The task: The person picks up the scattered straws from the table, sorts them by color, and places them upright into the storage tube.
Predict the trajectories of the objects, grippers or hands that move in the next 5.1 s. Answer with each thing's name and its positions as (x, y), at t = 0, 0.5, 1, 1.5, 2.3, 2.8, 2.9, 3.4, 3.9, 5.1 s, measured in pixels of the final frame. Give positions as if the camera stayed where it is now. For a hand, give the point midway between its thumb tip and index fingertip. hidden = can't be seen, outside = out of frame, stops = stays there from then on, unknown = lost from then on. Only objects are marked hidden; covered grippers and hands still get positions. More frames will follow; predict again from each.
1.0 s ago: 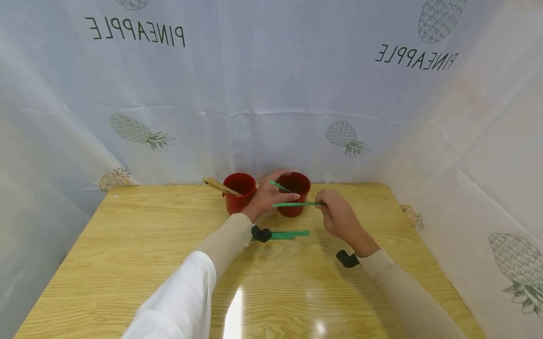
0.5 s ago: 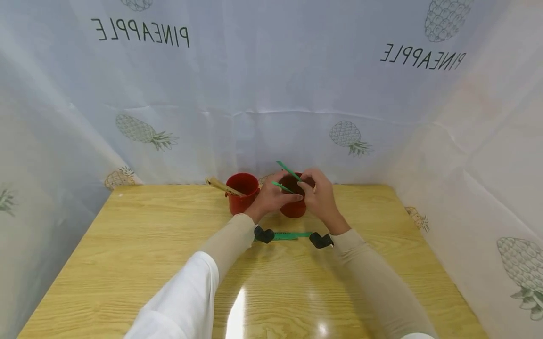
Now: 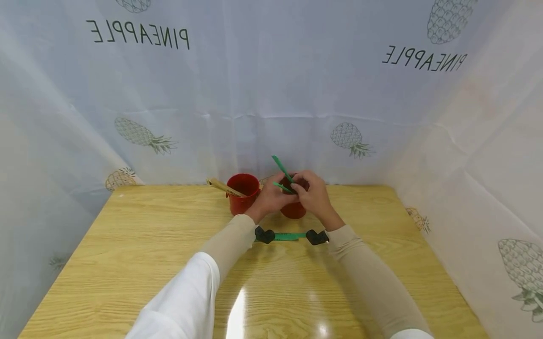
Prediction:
green straw: (279, 239) (279, 239) (279, 239) (274, 242) (266, 250) (280, 256) (290, 248) (315, 186) (294, 175) hidden
right hand: (293, 184) (295, 201) (278, 232) (273, 240) (289, 255) (304, 250) (307, 245) (308, 196) (294, 185) (289, 230)

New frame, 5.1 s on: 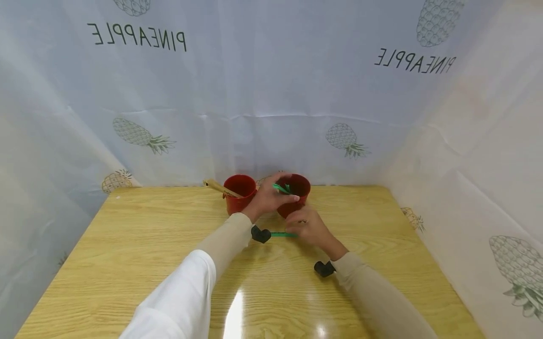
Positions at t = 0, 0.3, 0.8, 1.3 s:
green straw: (285, 234) (285, 234) (273, 241) (280, 242)
right hand: (285, 229) (282, 236) (288, 242) (300, 238)

